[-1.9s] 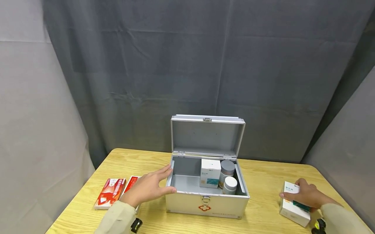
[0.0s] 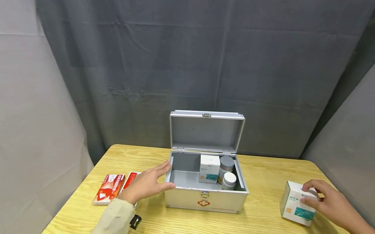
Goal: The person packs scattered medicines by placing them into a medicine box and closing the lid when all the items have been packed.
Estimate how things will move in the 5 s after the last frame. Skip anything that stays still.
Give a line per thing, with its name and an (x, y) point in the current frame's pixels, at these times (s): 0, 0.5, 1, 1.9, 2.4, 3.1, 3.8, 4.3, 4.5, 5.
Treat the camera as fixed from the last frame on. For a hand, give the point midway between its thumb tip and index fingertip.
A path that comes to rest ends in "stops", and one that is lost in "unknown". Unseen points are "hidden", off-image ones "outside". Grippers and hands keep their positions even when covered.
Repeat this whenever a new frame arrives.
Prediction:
white and teal medicine carton: (299, 203) (299, 205) (299, 206) (295, 201) (293, 195) (291, 190) (283, 179) (269, 172) (262, 168) (241, 166)
right hand: (302, 191) (305, 197) (306, 199) (299, 189) (298, 185) (295, 182) (286, 170) (273, 163) (265, 160) (245, 157)

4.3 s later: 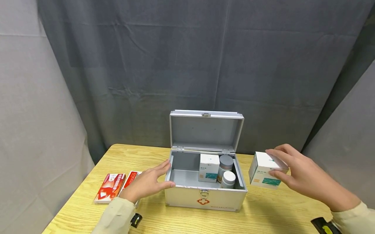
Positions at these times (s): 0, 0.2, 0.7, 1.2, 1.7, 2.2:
white and teal medicine carton: (267, 170) (260, 167) (240, 165) (226, 166) (214, 169) (213, 173)
right hand: (271, 162) (264, 159) (244, 156) (228, 157) (218, 161) (217, 165)

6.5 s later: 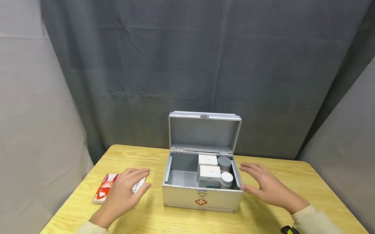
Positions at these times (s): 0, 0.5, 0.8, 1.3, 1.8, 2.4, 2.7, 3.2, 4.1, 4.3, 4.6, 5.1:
flat red and orange medicine box: (106, 187) (106, 187) (106, 187) (106, 187) (106, 187) (106, 187) (114, 185) (114, 186) (103, 181) (101, 181) (101, 181) (100, 188)
left hand: (158, 176) (143, 182) (130, 180) (114, 177) (119, 179) (120, 188) (121, 190) (121, 185) (104, 175) (103, 172) (105, 176) (107, 179)

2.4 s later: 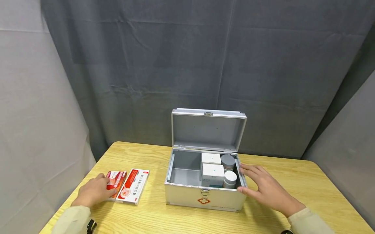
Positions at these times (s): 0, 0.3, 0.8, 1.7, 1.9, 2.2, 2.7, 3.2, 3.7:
flat red and orange medicine box: (114, 184) (115, 184) (114, 185) (104, 180) (102, 180) (101, 180) (100, 187) (142, 165) hidden
left hand: (122, 185) (123, 187) (123, 182) (106, 172) (105, 169) (107, 173) (109, 177) (140, 159) unknown

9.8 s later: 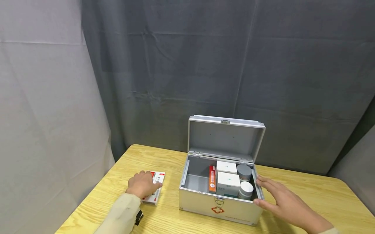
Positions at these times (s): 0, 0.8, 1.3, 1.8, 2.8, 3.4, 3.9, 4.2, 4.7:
flat white medicine box with red stripe: (152, 188) (152, 188) (153, 188) (153, 188) (136, 187) (138, 180) (148, 171) (160, 164) (193, 157)
left hand: (161, 181) (158, 182) (164, 190) (161, 190) (147, 174) (142, 167) (150, 159) (162, 151) (194, 143)

